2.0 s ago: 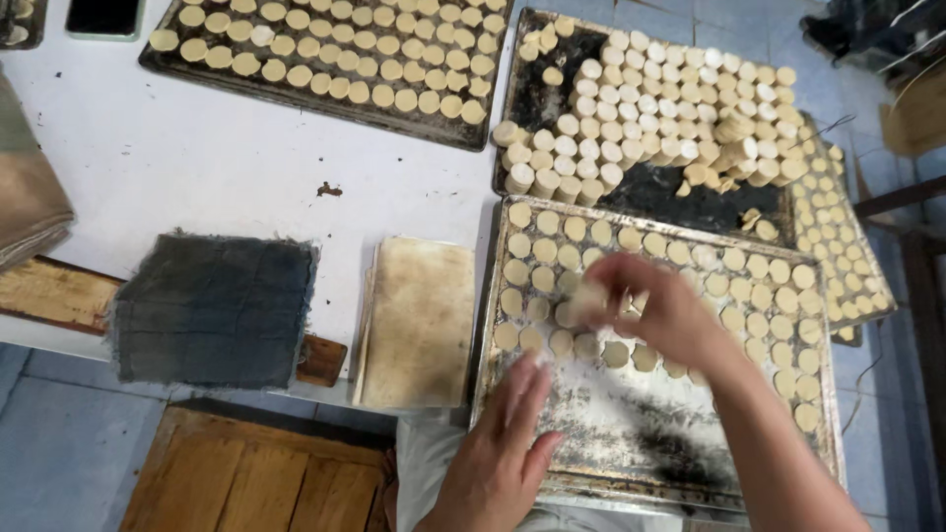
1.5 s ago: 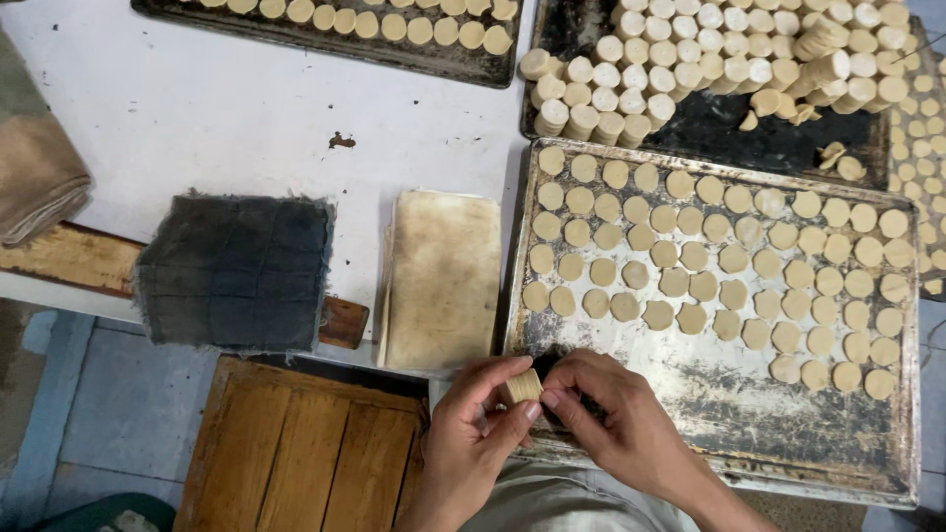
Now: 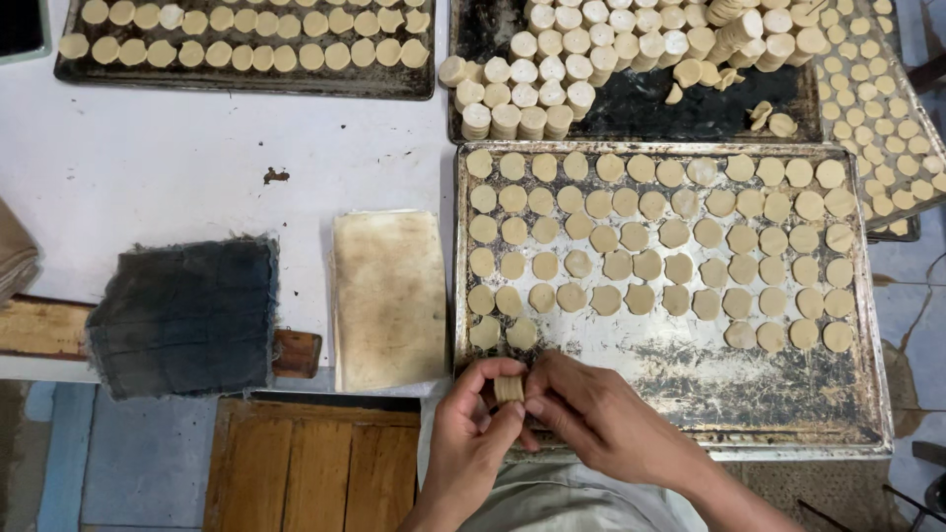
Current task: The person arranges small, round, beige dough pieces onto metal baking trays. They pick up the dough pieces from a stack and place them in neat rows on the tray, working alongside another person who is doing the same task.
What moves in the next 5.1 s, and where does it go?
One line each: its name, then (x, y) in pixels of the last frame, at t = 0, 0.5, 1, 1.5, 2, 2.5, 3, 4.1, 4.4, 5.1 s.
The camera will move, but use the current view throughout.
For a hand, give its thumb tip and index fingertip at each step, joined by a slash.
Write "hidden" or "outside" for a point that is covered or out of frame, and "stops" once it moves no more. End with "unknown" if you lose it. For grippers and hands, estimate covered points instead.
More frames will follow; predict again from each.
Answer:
stack of beige dough discs: (508, 389) (538, 382) (575, 422) (600, 378) (611, 374) (621, 370) (629, 380) (686, 398) (659, 392) (489, 408)
left hand: (521, 402)/(525, 368) (550, 397)/(551, 360) (581, 442)/(592, 407) (605, 397)/(605, 359) (618, 393)/(620, 356) (620, 388)/(612, 365) (627, 393)/(625, 393) (679, 411)/(674, 419) (660, 407)/(657, 410) (487, 422)/(491, 428)
right hand: (542, 399)/(548, 392) (593, 355)/(596, 346) (637, 346)/(638, 337) (635, 379)/(634, 374) (647, 377)/(649, 376) (667, 356)/(676, 352) (669, 375)/(668, 378) (731, 358)/(741, 354) (697, 395)/(693, 390) (556, 395)/(557, 398)

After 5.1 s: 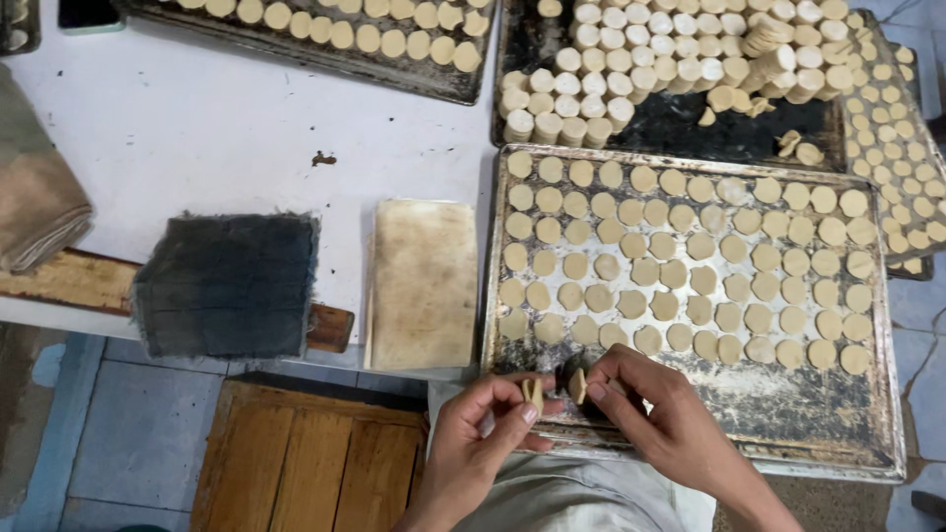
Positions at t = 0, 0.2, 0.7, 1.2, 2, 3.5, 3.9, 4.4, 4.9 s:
stack of beige dough discs: (532, 393) (482, 395) (503, 393) (526, 397) hidden hidden hidden hidden hidden
stack of beige dough discs: hidden hidden hidden hidden hidden (597, 426) (607, 422) (650, 426) (681, 430)
left hand: (529, 406)/(533, 413) (481, 407)/(486, 406) (502, 406)/(506, 410) (523, 409)/(528, 413) (582, 434)/(590, 428) (605, 445)/(611, 407) (617, 440)/(624, 406) (661, 445)/(666, 411) (695, 449)/(705, 412)
right hand: (599, 386)/(598, 391) (553, 380)/(550, 372) (548, 376)/(550, 372) (547, 399)/(550, 386) (724, 302)/(702, 292) (630, 441)/(635, 441) (662, 415)/(681, 413) (689, 437)/(694, 428) (723, 438)/(725, 432)

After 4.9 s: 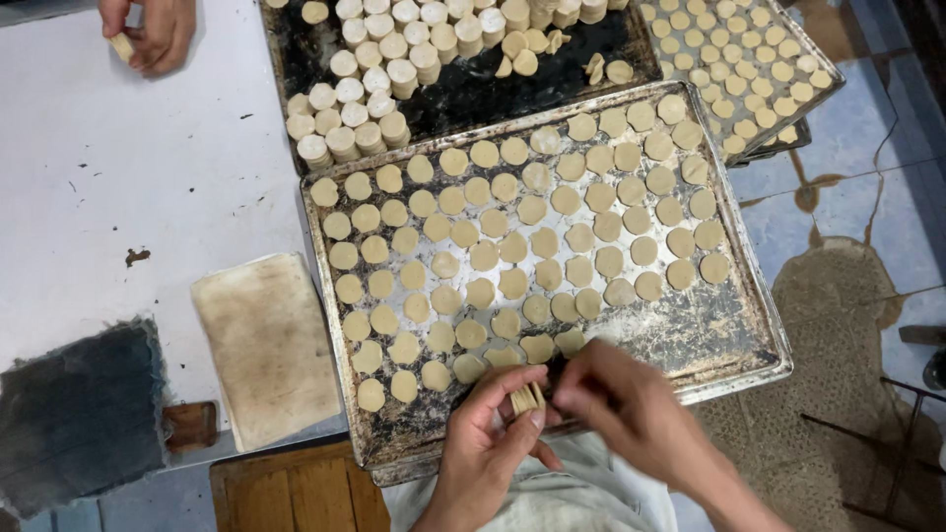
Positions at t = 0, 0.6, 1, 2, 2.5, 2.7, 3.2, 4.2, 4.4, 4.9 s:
stack of beige dough discs: (526, 398) (572, 407) (613, 391) (636, 358) (652, 349) (670, 349) (679, 351) (704, 362) (710, 359) hidden
left hand: (540, 413)/(549, 370) (586, 408)/(592, 409) (631, 410)/(634, 361) (640, 373)/(645, 333) (658, 363)/(660, 330) (668, 361)/(660, 349) (676, 363)/(677, 363) (702, 373)/(705, 373) (708, 371)/(703, 361) (671, 392)/(681, 349)
right hand: (561, 393)/(566, 385) (624, 367)/(628, 352) (664, 339)/(686, 333) (669, 371)/(672, 368) (709, 330)/(711, 327) (715, 324)/(723, 325) (716, 360)/(711, 359) (756, 346)/(765, 347) (771, 347)/(762, 343) (767, 350)/(755, 331)

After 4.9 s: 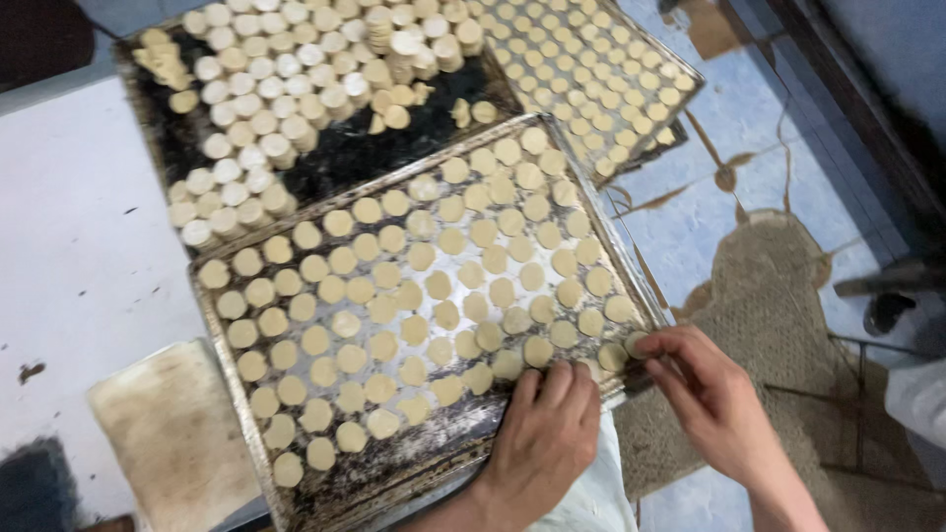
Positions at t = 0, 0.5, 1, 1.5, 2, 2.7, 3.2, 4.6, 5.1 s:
stack of beige dough discs: hidden hidden (307, 137) (309, 168) (270, 528) outside outside (424, 504) (441, 498)
left hand: (575, 422)/(580, 378) (509, 484)/(498, 449) (386, 485)/(386, 468) (356, 497)/(346, 468) outside/(270, 501) outside/(275, 528) outside/(314, 522) (427, 525)/(433, 477) (443, 519)/(448, 473)
right hand: (653, 369)/(643, 351) (451, 142)/(449, 110) (314, 164)/(305, 119) (306, 187)/(302, 153) (285, 531)/(287, 519) (312, 507)/(325, 495) (337, 502)/(345, 492) (463, 481)/(472, 471) (473, 497)/(475, 488)

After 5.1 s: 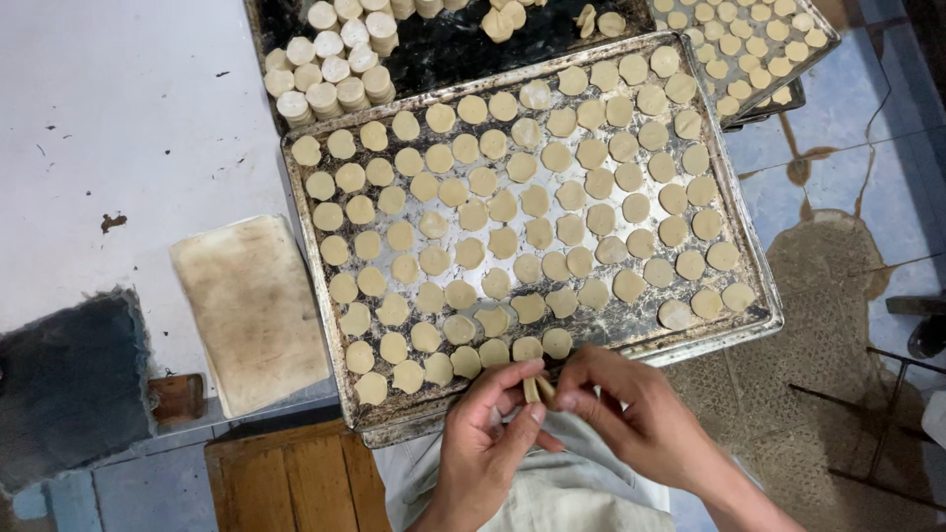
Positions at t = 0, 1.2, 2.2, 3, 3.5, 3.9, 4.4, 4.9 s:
worn metal baking tray: (517, 228) (508, 236) (545, 194) outside (686, 7) stops
stack of beige dough discs: (534, 390) (537, 388) (66, 298) (164, 277) (201, 278) (406, 241) (302, 274) (258, 230)
left hand: (538, 408)/(541, 368) (544, 405)/(555, 358) (57, 288)/(78, 251) (154, 280)/(155, 290) (194, 289)/(200, 289) (397, 251)/(401, 251) (311, 290)/(314, 288) (256, 237)/(267, 244)
right hand: (569, 391)/(569, 385) (763, 288)/(770, 270) (939, 350)/(809, 279) (741, 93)/(741, 90) (734, 175)/(733, 172) (577, 222)/(573, 210) (316, 259)/(323, 261) (265, 187)/(294, 187)

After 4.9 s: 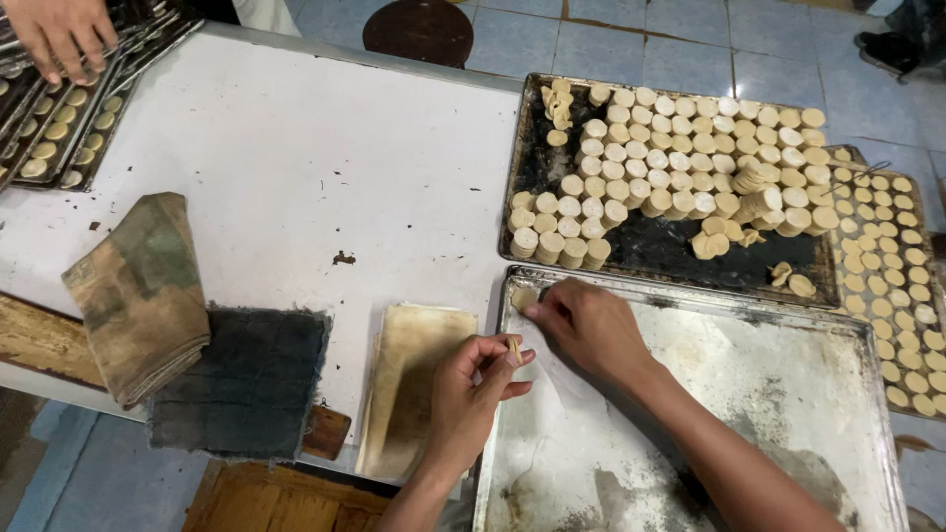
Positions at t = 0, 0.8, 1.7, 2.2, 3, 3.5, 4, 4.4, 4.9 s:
stack of beige dough discs: (513, 350) (533, 337) hidden hidden hidden hidden hidden hidden hidden
stack of beige dough discs: (596, 254) (596, 254) (592, 260) (580, 353) (569, 356) (609, 354) (630, 362) (650, 361) (688, 370)
left hand: (510, 356)/(515, 363) (527, 338)/(535, 344) (603, 381)/(610, 376) (607, 364)/(608, 333) (597, 367)/(601, 343) (646, 367)/(642, 342) (672, 373)/(670, 351) (696, 379)/(692, 354) (743, 383)/(738, 358)
right hand: (526, 316)/(542, 323) (555, 333)/(555, 329) (595, 272)/(612, 247) (618, 374)/(611, 335) (636, 351)/(633, 354) (680, 329)/(700, 340) (706, 341)/(707, 342) (739, 339)/(753, 344) (757, 383)/(760, 381)

